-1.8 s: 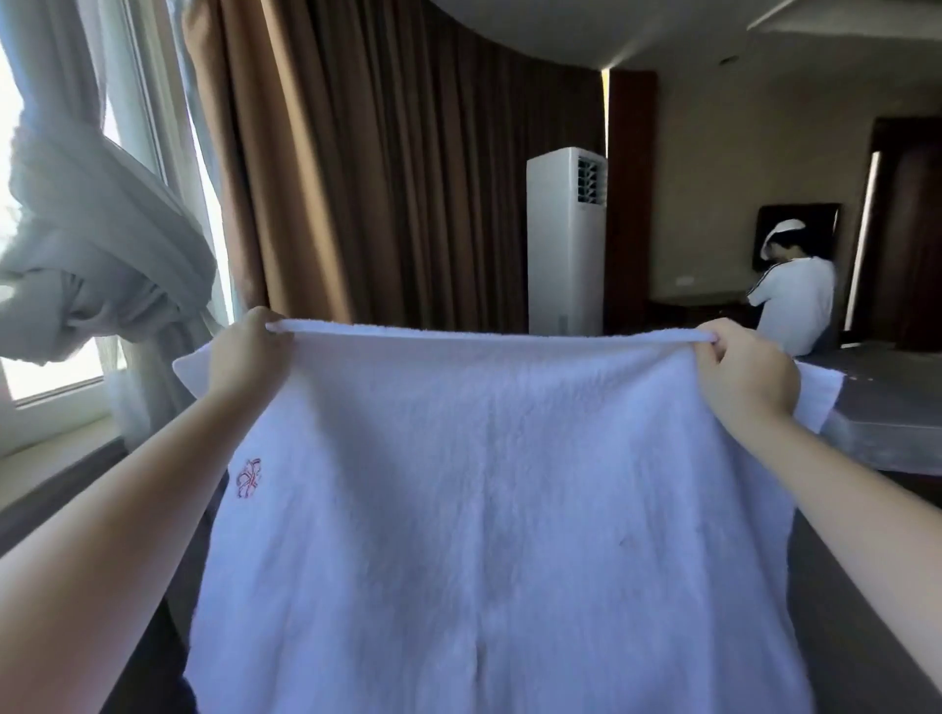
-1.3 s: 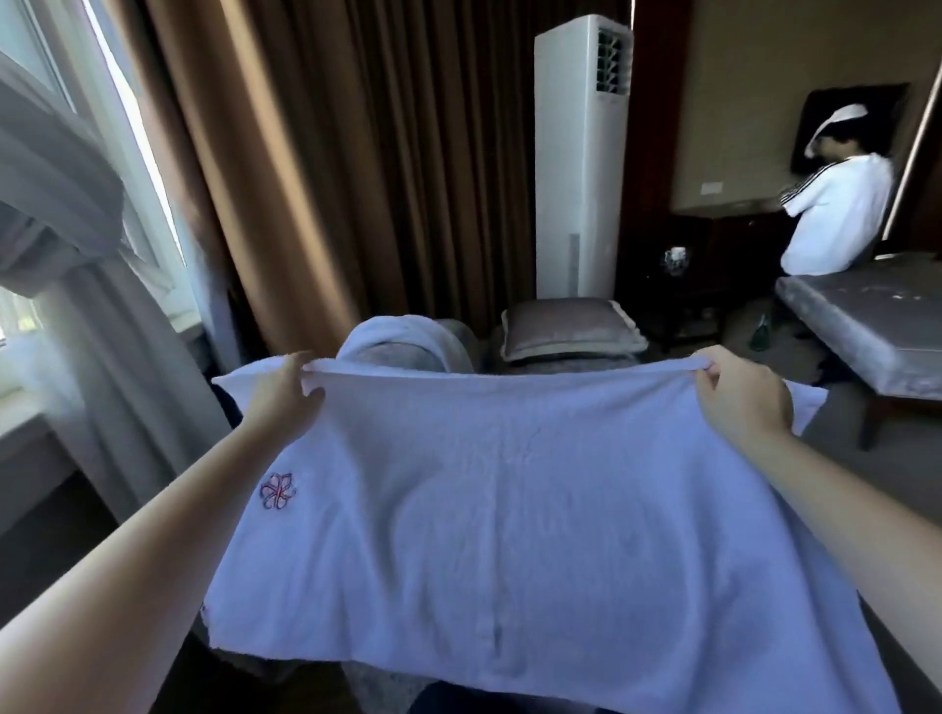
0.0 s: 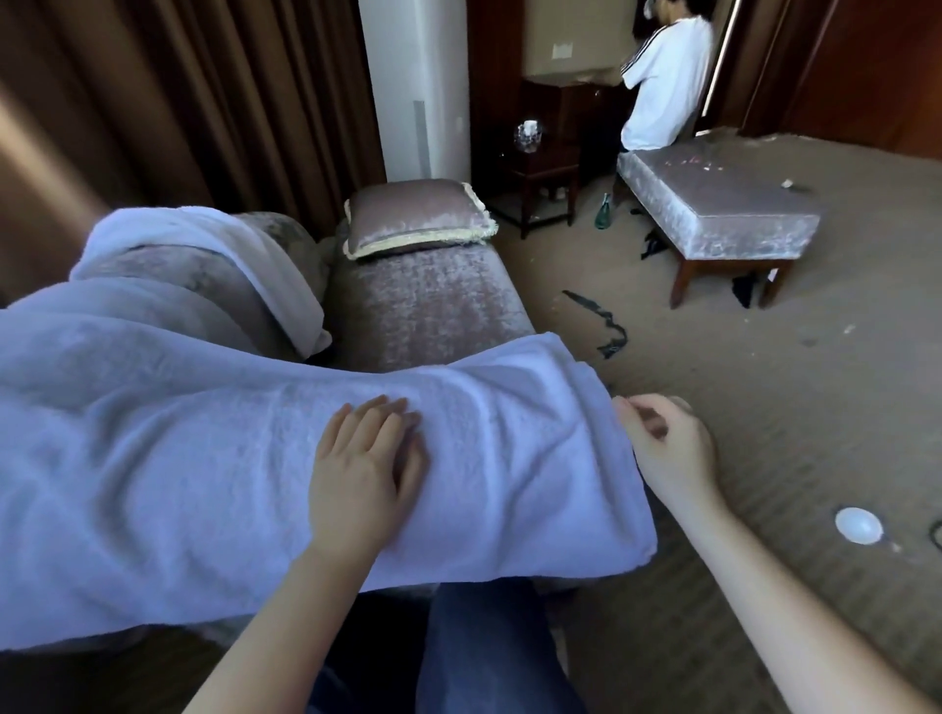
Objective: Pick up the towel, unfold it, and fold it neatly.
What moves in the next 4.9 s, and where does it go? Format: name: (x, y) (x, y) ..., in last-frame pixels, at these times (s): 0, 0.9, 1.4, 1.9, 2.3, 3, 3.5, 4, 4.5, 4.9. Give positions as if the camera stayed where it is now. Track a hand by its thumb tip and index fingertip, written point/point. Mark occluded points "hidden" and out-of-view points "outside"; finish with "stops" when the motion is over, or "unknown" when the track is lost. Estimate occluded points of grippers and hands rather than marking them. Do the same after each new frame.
white towel with red flower embroidery: (287, 474) (285, 471) (285, 466) (281, 493) (254, 488) (270, 422) (252, 415) (271, 431) (256, 434) (306, 446)
left hand: (406, 437)/(405, 423) (396, 587)/(417, 566) (373, 570)/(388, 569) (298, 627)/(305, 609) (263, 555)/(266, 558) (298, 331)/(294, 339) (404, 399)/(397, 396) (413, 482)/(410, 472) (400, 383)/(392, 376) (400, 328)/(394, 327)
right hand: (617, 405)/(620, 417) (505, 605)/(504, 591) (478, 597)/(469, 572) (650, 590)/(626, 536) (687, 504)/(670, 491) (607, 346)/(635, 369) (649, 373)/(645, 376) (672, 443)/(652, 438) (638, 379)/(622, 360) (586, 328)/(569, 331)

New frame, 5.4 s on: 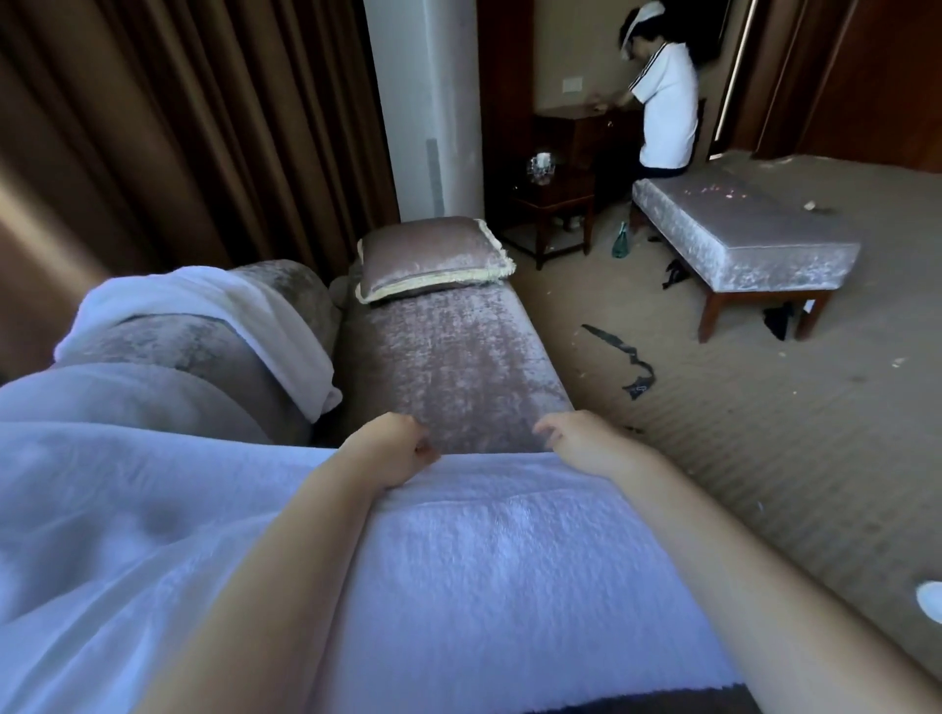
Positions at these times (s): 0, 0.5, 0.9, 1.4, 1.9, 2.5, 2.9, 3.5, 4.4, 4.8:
white towel with red flower embroidery: (361, 574) (336, 572) (221, 605) (228, 611) (210, 616) (347, 591) (342, 575) (239, 670) (186, 706) (257, 650)
left hand: (435, 447)/(417, 456) (424, 401)/(416, 398) (391, 605)/(385, 613) (372, 687)/(373, 695) (383, 460)/(380, 473) (420, 449)/(398, 454) (427, 394)/(424, 399) (374, 461)/(337, 458) (390, 606)/(400, 571) (528, 557)/(511, 507)
right hand: (561, 434)/(533, 429) (579, 402)/(576, 402) (632, 599)/(633, 590) (634, 648)/(643, 645) (616, 439)/(602, 444) (547, 401)/(517, 383) (520, 431)/(494, 421) (742, 451)/(719, 444) (762, 649)/(735, 623) (631, 540)/(628, 470)

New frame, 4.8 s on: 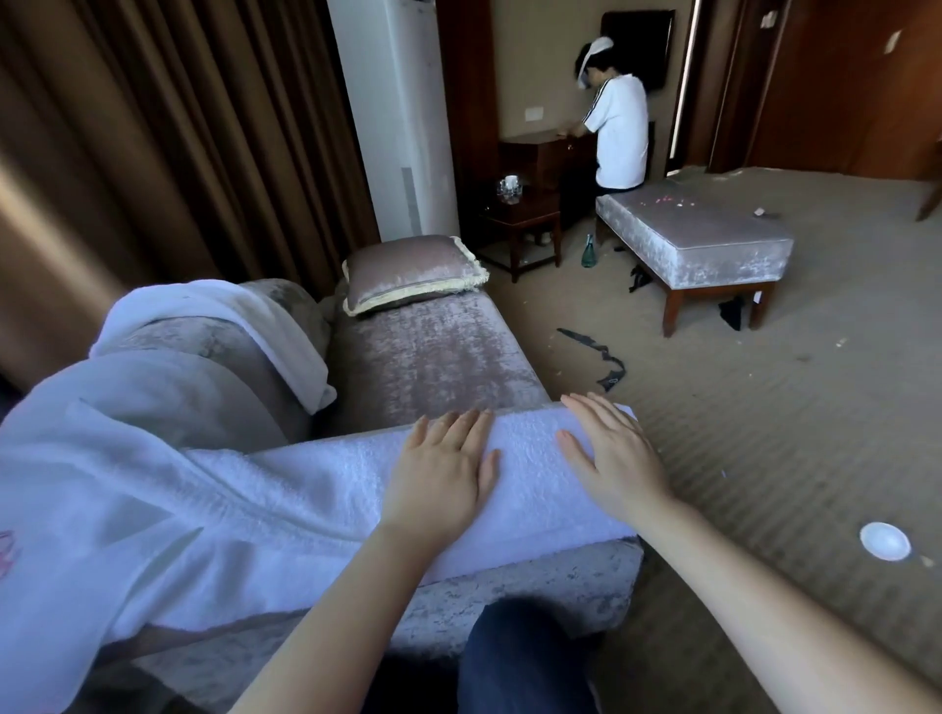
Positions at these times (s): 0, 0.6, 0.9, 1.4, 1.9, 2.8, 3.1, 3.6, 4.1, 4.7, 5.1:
white towel with red flower embroidery: (294, 515) (312, 529) (317, 506) (285, 516) (238, 498) (234, 536) (237, 535) (276, 516) (269, 528) (244, 528) (209, 543)
left hand: (490, 451)/(478, 428) (247, 466)/(250, 441) outside outside outside outside outside outside outside outside outside
right hand: (562, 430)/(566, 396) (394, 460)/(389, 434) (147, 579)/(126, 573) (68, 593)/(79, 600) (29, 610)/outside (85, 446)/(116, 410) (96, 460)/(117, 431) (159, 414)/(157, 418) (51, 657)/(60, 640) (171, 448)/(239, 464) (167, 500)/(192, 456)

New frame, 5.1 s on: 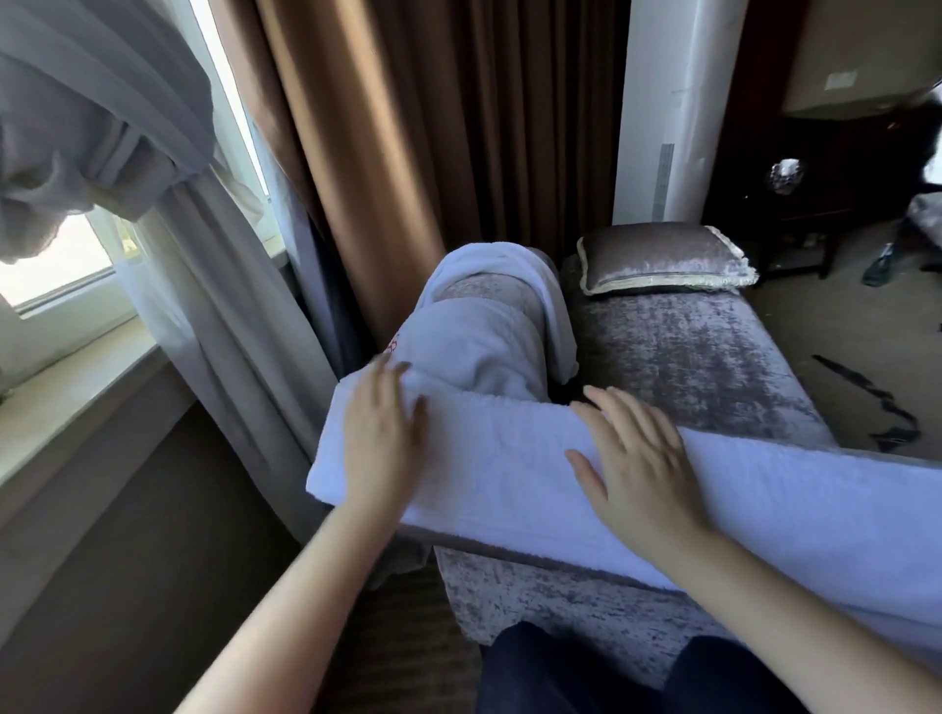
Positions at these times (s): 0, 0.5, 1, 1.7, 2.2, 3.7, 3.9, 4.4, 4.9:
white towel with red flower embroidery: (589, 493) (628, 501) (659, 505) (726, 518) (652, 508) (558, 489) (571, 486) (689, 469) (710, 476)
left hand: (413, 399)/(401, 369) (785, 480)/(763, 446) (873, 502)/(843, 458) outside outside/(881, 439) (708, 489)/(685, 433) (716, 482)/(688, 428) (912, 475)/(837, 430) (476, 423)/(457, 425)
right hand: (574, 445)/(582, 411) (868, 483)/(873, 471) outside outside (933, 585)/outside (829, 491)/(841, 514) (808, 465)/(845, 477) outside (719, 438)/(710, 441)

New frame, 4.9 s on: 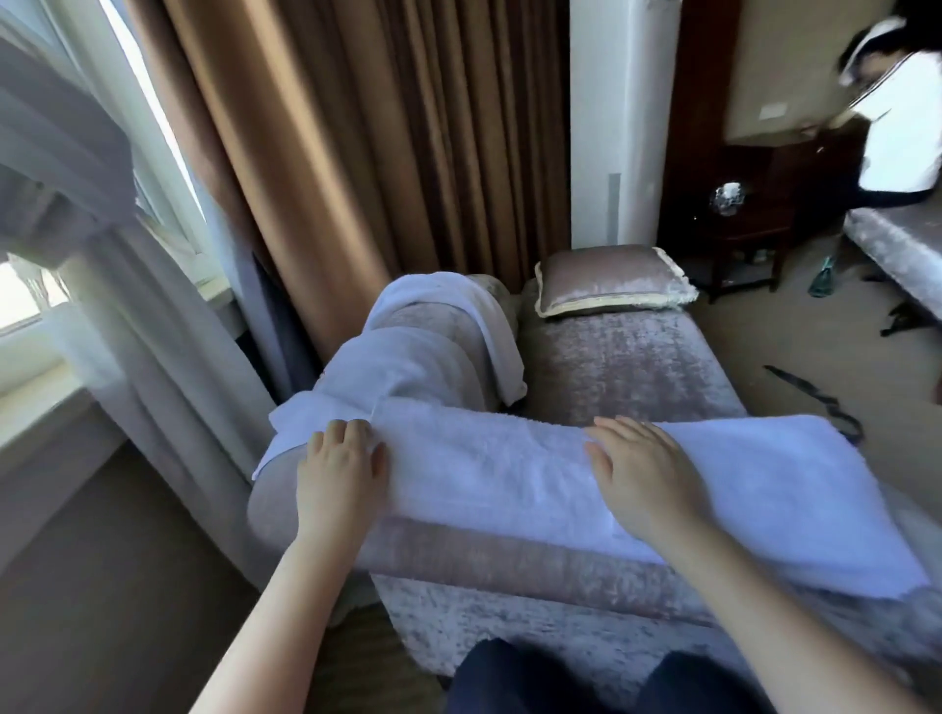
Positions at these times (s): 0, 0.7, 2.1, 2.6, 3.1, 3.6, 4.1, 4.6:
white towel with red flower embroidery: (589, 486) (592, 485) (749, 466) (727, 484) (711, 493) (717, 486) (729, 478) (719, 485)
left hand: (374, 447)/(360, 450) (374, 447)/(352, 472) (819, 362)/(815, 374) (716, 458)/(674, 429) (710, 475)/(667, 436) (812, 560)/(807, 538) (826, 549)/(841, 545) (619, 382)/(612, 401)
right hand: (593, 449)/(596, 452) (616, 441)/(631, 452) (787, 330)/(839, 362) (836, 440)/(884, 461) (780, 455)/(781, 413) (849, 449)/(823, 432) (861, 406)/(839, 404) (829, 396)/(868, 450)

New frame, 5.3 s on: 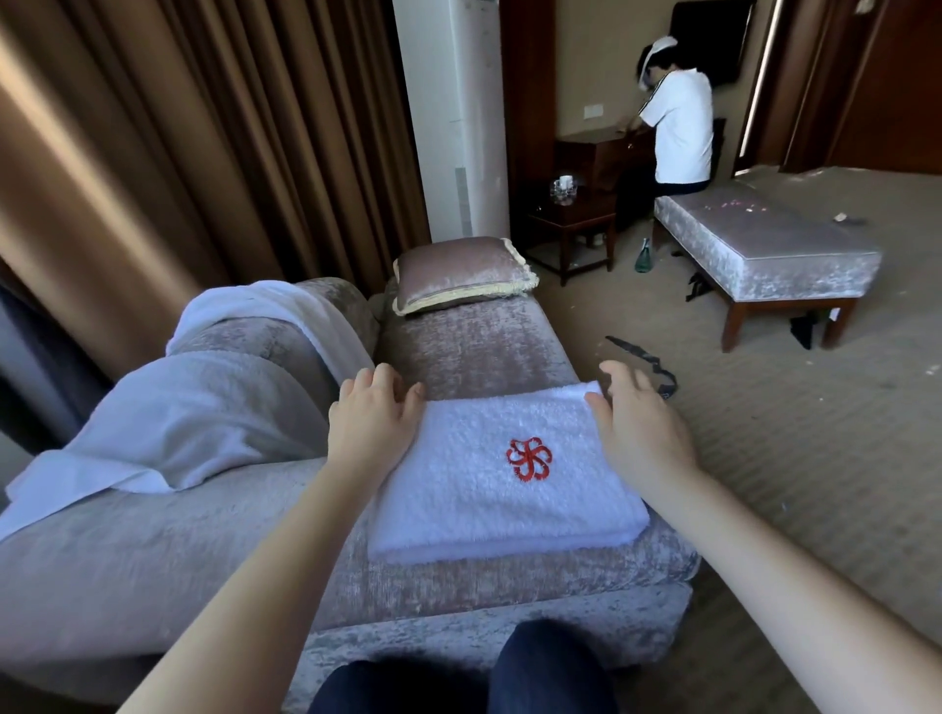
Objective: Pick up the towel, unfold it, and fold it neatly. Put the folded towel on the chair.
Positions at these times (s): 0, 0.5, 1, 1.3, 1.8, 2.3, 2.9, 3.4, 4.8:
white towel with red flower embroidery: (503, 471) (490, 475) (502, 471) (521, 505) (713, 659) outside hidden hidden hidden
left hand: (413, 384)/(394, 392) (476, 492)/(461, 436) (403, 457)/(381, 469) (405, 490)/(401, 486) (567, 593)/(558, 577) outside unknown
right hand: (593, 389)/(604, 371) (534, 457)/(546, 410) (575, 450)/(599, 461) (626, 481)/(635, 489) (920, 695)/(908, 703) outside unknown

